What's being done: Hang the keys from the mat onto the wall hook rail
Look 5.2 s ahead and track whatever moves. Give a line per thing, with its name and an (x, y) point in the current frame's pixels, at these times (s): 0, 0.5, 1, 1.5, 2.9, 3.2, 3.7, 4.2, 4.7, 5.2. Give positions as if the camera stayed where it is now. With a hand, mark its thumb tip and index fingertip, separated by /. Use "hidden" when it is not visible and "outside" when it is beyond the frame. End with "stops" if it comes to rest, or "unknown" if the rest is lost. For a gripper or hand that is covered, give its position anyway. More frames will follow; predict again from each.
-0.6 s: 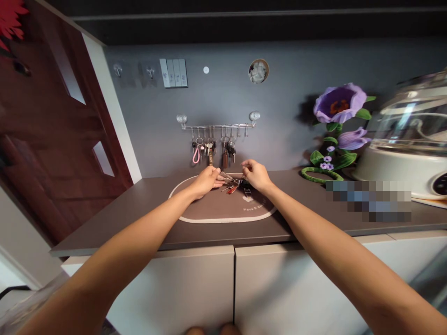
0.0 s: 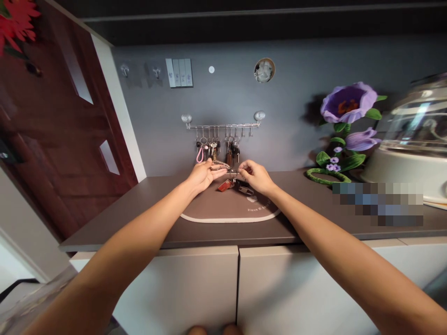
black and green car fob keychain: (237, 183) (231, 180) (231, 181) (233, 180) (252, 159) (249, 149) (243, 148) (243, 152) stops
left hand: (211, 159)/(215, 161) (208, 157)/(212, 156) (209, 155)/(214, 155) (206, 159)/(212, 159) (227, 175)/(229, 177) (227, 176)/(228, 179) (226, 176)/(228, 179) (226, 176)/(228, 178) (227, 178)/(229, 180) (229, 181)/(230, 182)
right hand: (240, 170)/(239, 170) (236, 170)/(233, 166) (232, 171)/(230, 170) (238, 164)/(235, 166) (255, 139)/(254, 145) (254, 129)/(253, 135) (249, 129)/(247, 133) (248, 134)/(248, 137) (251, 140)/(253, 137) (251, 164)/(251, 163)

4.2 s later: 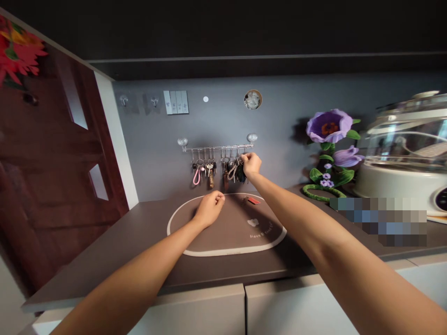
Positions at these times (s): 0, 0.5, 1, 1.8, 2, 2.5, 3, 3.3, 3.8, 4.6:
small key with red tag: (252, 200) (252, 200) (252, 200) (244, 199) (244, 201) (241, 201) (243, 196) (250, 186) (252, 166) (248, 165)
left hand: (224, 198)/(225, 201) (225, 201)/(227, 203) (227, 204)/(228, 204) stops
right hand: (243, 155)/(242, 157) (246, 160)/(247, 157) (248, 184)/(248, 183) (247, 197)/(245, 198) (246, 197)/(245, 198) (243, 193)/(243, 195) (245, 187)/(246, 189) (251, 179)/(252, 181) (253, 159)/(254, 162) (249, 158)/(248, 159)

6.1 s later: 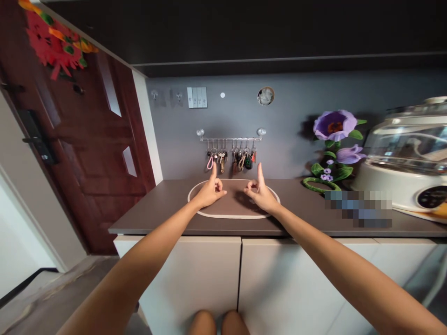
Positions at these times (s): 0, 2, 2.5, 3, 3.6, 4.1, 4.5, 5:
keychain with pink loop strap: (210, 162) (223, 146) (225, 142) (214, 181) (204, 195) stops
keys with bronze pendant: (222, 162) (230, 149) (229, 144) (219, 193) stops
keys with brown leather strap: (234, 164) hidden (233, 152) (230, 169) (224, 194) stops
black-headed key bunch: (237, 157) hidden (239, 143) (236, 162) (233, 192) stops
black and green car fob keychain: (247, 162) hidden (242, 142) (243, 160) (246, 190) stops
small key with red tag: (254, 157) hidden (256, 137) hidden hidden hidden hidden hidden
left hand: (227, 191)/(214, 162) (221, 145)/(224, 140) (220, 139)/(222, 136) (215, 174)/(217, 174) (214, 185)/(216, 178) (214, 175)/(216, 171) (208, 154)/(205, 167) (201, 168)/(198, 187)

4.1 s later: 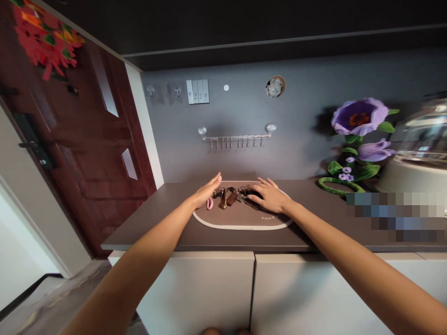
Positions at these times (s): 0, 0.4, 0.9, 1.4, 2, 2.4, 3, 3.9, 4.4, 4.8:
keychain with pink loop strap: (210, 203) (210, 203) (210, 203) (210, 203) (210, 203) (208, 201) (214, 200) (212, 186) (210, 178) (210, 176)
left hand: (219, 178)/(221, 173) (212, 155)/(209, 170) (204, 171)/(201, 193) (212, 157)/(208, 166) (209, 186)/(210, 187) (206, 195)/(211, 195) (207, 197)/(209, 196) (209, 176)/(209, 178) (207, 171)/(209, 173) (203, 167)/(204, 168)
right hand: (251, 196)/(248, 189) (246, 165)/(247, 186) (255, 169)/(259, 192) (227, 156)/(226, 165) (219, 183)/(217, 183) (219, 185)/(217, 186) (219, 184)/(217, 186) (215, 177)/(214, 174) (216, 177)/(214, 167) (219, 172)/(216, 174)

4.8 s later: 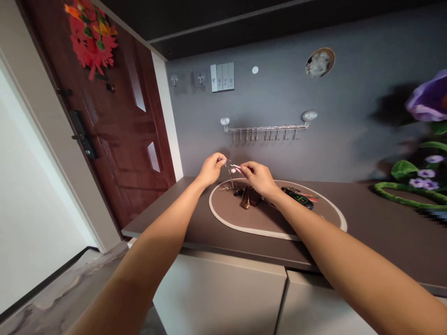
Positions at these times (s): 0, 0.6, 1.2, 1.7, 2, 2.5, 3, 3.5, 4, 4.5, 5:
keychain with pink loop strap: (233, 170) (237, 178) (240, 167) (236, 153) stops
small silver key bunch: (224, 189) (224, 189) (224, 189) (224, 189) (224, 189) (224, 189) (224, 189) (226, 188) (228, 188) (230, 188) (235, 180)
left hand: (224, 161)/(226, 163) (231, 161)/(232, 162) (222, 152)/(226, 157) (222, 164)/(224, 168) (221, 168)/(222, 171) (221, 169)/(222, 172) (224, 172)/(225, 174) (231, 184)/(232, 183) (228, 190)/(226, 190) (229, 187)/(226, 190) (232, 173)/(230, 178)
right hand: (243, 167)/(239, 169) (239, 166)/(237, 166) (240, 156)/(240, 161) (238, 143)/(236, 143) (237, 145)/(235, 143) (236, 148)/(235, 147) (236, 156)/(235, 154) (241, 173)/(238, 170) (242, 181)/(237, 181) (243, 183)/(236, 182) (243, 181)/(237, 177)

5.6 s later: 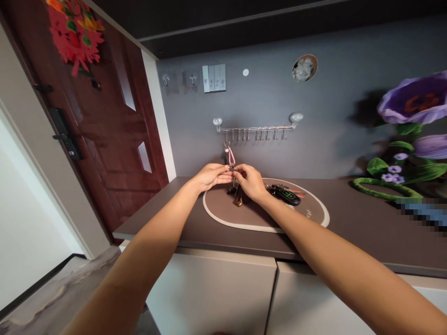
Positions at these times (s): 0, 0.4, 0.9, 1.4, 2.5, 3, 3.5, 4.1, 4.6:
small silver key bunch: (233, 174) (233, 176) (236, 177) (235, 178) (233, 157) (235, 149) (235, 149) (235, 152) (232, 151)
left hand: (229, 166)/(231, 169) (227, 166)/(227, 172) (234, 175)/(233, 174) (237, 171)/(236, 171) (224, 166)/(226, 168) (227, 170)/(228, 172) (227, 170)/(229, 172) (227, 171)/(228, 172) (230, 176)/(230, 176)
right hand: (236, 173)/(233, 171) (237, 169)/(236, 170) (239, 167)/(237, 169) (237, 168)/(235, 168) (234, 147)/(234, 153) (236, 135)/(234, 140) (234, 137)/(233, 141) (235, 145)/(234, 146) (235, 154)/(236, 151)

